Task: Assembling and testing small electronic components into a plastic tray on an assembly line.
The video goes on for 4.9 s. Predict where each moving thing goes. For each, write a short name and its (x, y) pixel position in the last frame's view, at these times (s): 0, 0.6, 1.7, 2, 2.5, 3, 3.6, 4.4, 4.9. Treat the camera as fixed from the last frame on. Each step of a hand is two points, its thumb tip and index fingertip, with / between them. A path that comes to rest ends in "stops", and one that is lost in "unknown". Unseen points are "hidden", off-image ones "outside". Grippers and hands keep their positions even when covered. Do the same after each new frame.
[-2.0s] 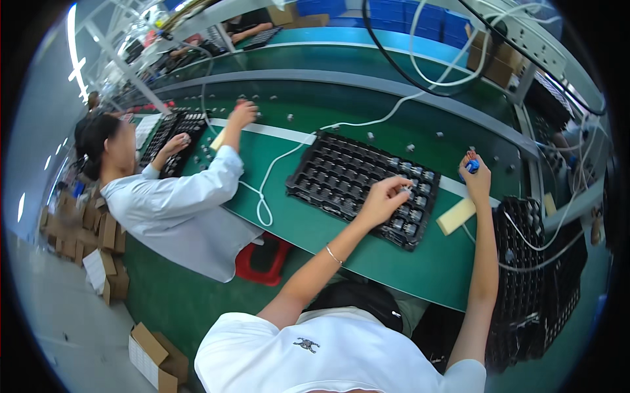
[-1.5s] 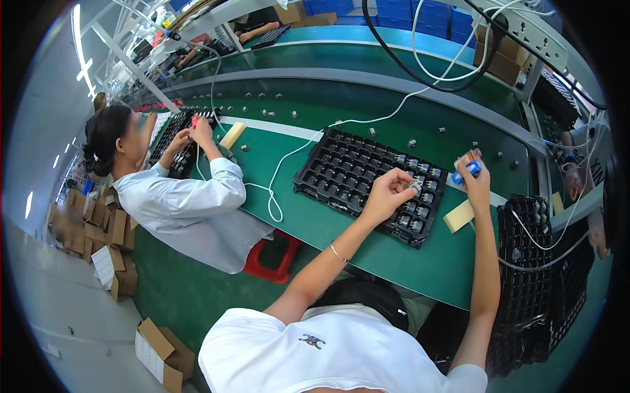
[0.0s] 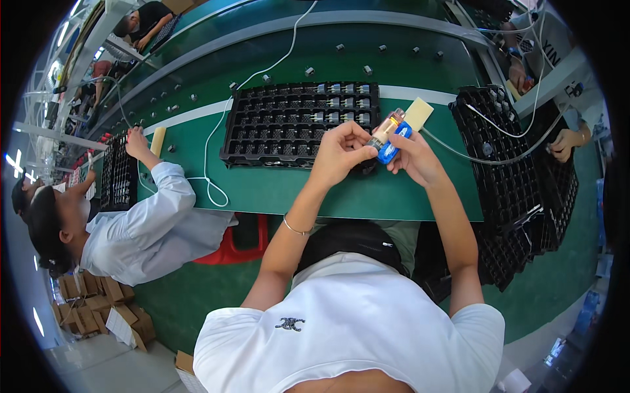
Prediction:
blue and clear handheld tester: (393, 137) (427, 116) (422, 110) (411, 70) (406, 66) (391, 111) (429, 116) (428, 115) (426, 111)
small gray plug module: hidden hidden (315, 111) (311, 109) (336, 110) (371, 122) (411, 119) hidden hidden
small gray plug module: hidden hidden hidden hidden hidden hidden hidden (319, 83) (344, 119)
left hand: (376, 152)/(368, 141) (311, 111)/(290, 117) (312, 108)/(305, 113) (303, 103)/(307, 106) (337, 112)/(336, 106) (371, 130)/(361, 122) (334, 118)/(325, 107) (322, 84)/(305, 88) (351, 125)/(340, 117)
right hand: (390, 133)/(379, 133) (417, 121)/(425, 111) (413, 116)/(425, 107) (401, 76)/(411, 65) (394, 67)/(402, 54) (384, 107)/(377, 101) (420, 110)/(425, 106) (418, 120)/(431, 112) (416, 117)/(429, 108)

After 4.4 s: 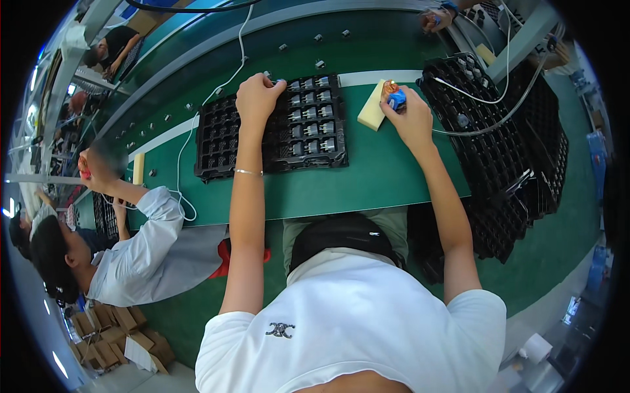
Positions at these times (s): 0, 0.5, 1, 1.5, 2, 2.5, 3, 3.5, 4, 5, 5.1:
blue and clear handheld tester: (394, 95) (391, 92) (386, 79) (348, 46) (347, 91) (359, 112) (387, 95) (388, 92) (388, 92) (359, 52) (359, 65)
small gray plug module: (279, 84) (306, 115) (305, 115) (307, 114) (324, 107) (340, 120) hidden hidden hidden hidden hidden
small gray plug module: hidden hidden hidden hidden hidden hidden hidden (295, 112) (293, 112) (305, 101) (305, 103)
left hand: (281, 84)/(266, 91) (314, 120)/(301, 114) (311, 116)/(309, 108) (311, 117)/(303, 110) (326, 114)/(317, 108) (342, 127)/(331, 118) (300, 110)/(282, 119) (303, 111)/(283, 119) (298, 111)/(284, 114) (289, 101)/(306, 90) (288, 99)/(309, 91)
right hand: (384, 102)/(397, 91) (381, 99)/(394, 88) (374, 86)/(385, 74) (342, 56)/(349, 46) (342, 83)/(330, 86) (359, 107)/(346, 112) (378, 100)/(391, 91) (378, 100)/(390, 93) (379, 98)/(390, 92) (348, 55)/(346, 48) (349, 65)/(343, 56)

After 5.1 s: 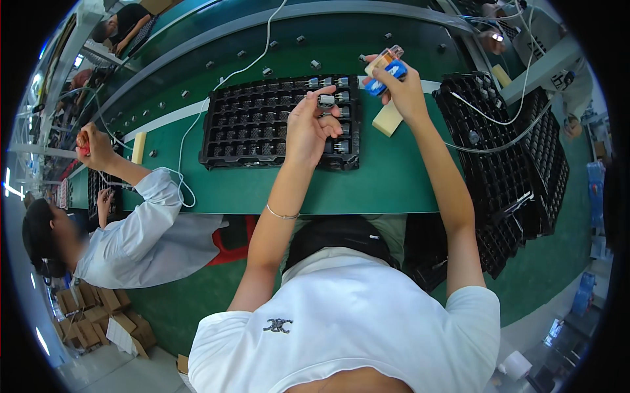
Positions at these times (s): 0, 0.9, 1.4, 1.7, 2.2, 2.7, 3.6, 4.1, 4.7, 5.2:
blue and clear handheld tester: (385, 71) (393, 106) (384, 114) (385, 118) (412, 103) (410, 101) (408, 104) (407, 101) (380, 46) (380, 102)
small gray plug module: (327, 100) (346, 114) (360, 125) (366, 127) hidden hidden hidden hidden hidden hidden
small gray plug module: hidden hidden hidden hidden hidden (322, 93) (325, 104) (325, 104) (326, 98) (356, 112)
left hand: (310, 93)/(332, 89) (335, 104)/(359, 99) (363, 129)/(360, 132) (367, 131)/(355, 137) (318, 92)/(295, 97) (326, 98)/(311, 95) (329, 106)/(320, 102) (328, 106)/(322, 102) (327, 105)/(327, 91) (354, 124)/(343, 113)
right hand: (375, 69)/(369, 59) (383, 103)/(373, 95) (375, 113)/(369, 105) (379, 117)/(369, 110) (400, 107)/(413, 94) (400, 107)/(411, 95) (398, 108)/(409, 100) (396, 107)/(408, 98) (370, 54)/(379, 47) (374, 102)/(369, 92)

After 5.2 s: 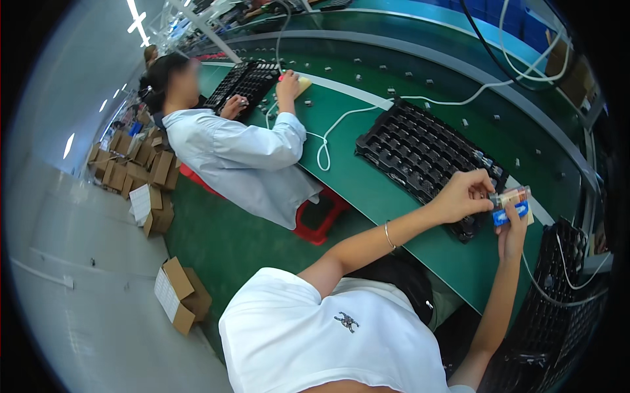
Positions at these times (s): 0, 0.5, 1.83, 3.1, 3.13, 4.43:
blue and clear handheld tester: (512, 205) (511, 207) (483, 235) (530, 208) (530, 208) (527, 220)
small gray plug module: (494, 200) (494, 205) (465, 234) hidden hidden hidden
left hand: (489, 208)/(488, 194) (489, 214)/(485, 202) (461, 245)/(462, 228) (436, 230)/(433, 224) (438, 228)/(435, 222) (456, 188)/(442, 182)
right hand: (509, 202)/(509, 192) (510, 203)/(506, 193) (483, 233)/(479, 221) (520, 205)/(532, 204) (520, 205)/(531, 203) (517, 218)/(528, 224)

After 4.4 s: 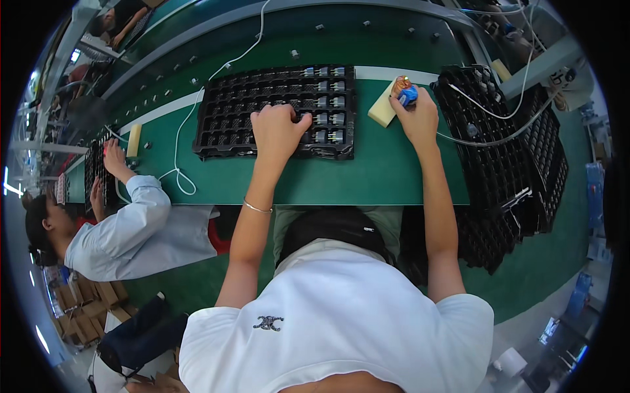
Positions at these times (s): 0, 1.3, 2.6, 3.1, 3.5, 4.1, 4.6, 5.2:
blue and clear handheld tester: (405, 92) (378, 38) (371, 128) (410, 96) (408, 92) (406, 87) (381, 37) (366, 103)
small gray plug module: (298, 117) (323, 100) (352, 142) hidden hidden hidden hidden hidden
small gray plug module: hidden hidden hidden hidden (307, 117) (321, 115) (324, 107) (341, 115)
left hand: (308, 117)/(291, 122) (326, 108)/(319, 97) (350, 151)/(338, 138) (311, 134)/(288, 138) (313, 124)/(298, 118) (329, 116)/(323, 109) (327, 114)/(318, 104) (343, 123)/(331, 108)
right hand: (392, 97)/(408, 95) (367, 47)/(374, 41) (370, 127)/(357, 123) (400, 103)/(412, 90) (399, 101)/(411, 89) (396, 96)/(408, 82) (372, 46)/(382, 36) (360, 101)/(353, 94)

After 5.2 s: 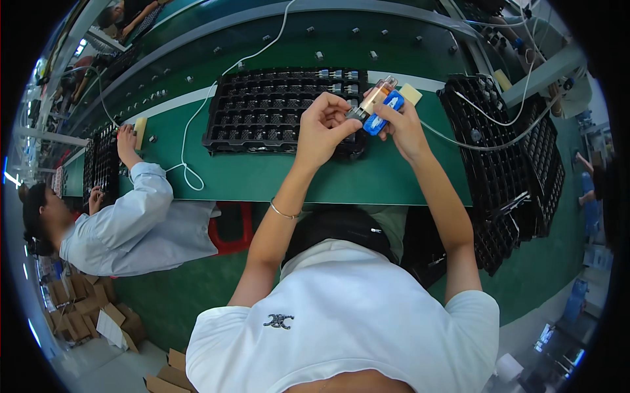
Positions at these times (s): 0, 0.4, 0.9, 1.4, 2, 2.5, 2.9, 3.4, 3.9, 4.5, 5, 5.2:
blue and clear handheld tester: (381, 105) (385, 116) (417, 106) (412, 100) (412, 97) (404, 62) (383, 48) (388, 97) (416, 112) (415, 99) stops
small gray plug module: (356, 115) (365, 127) (400, 109) hidden hidden hidden hidden hidden hidden hidden hidden hidden
small gray plug module: hidden hidden hidden (335, 92) (348, 104) (340, 100) (337, 93) (367, 110) (398, 119) hidden hidden hidden
left hand: (358, 123)/(347, 108) (369, 137)/(354, 126) (345, 115)/(323, 113) (338, 98)/(322, 99) (351, 108)/(344, 101) (345, 104)/(340, 96) (341, 103)/(334, 88) (369, 120)/(359, 106) (340, 119)/(324, 116) (355, 103)/(335, 104) (351, 103)/(337, 104) (349, 101)/(339, 102)
right hand: (376, 103)/(368, 96) (382, 115)/(372, 106) (403, 108)/(408, 95) (402, 104)/(416, 92) (402, 103)/(415, 91) (391, 69)/(403, 54) (375, 54)/(384, 44) (381, 98)/(374, 91) (405, 114)/(408, 103) (405, 103)/(416, 91) stops

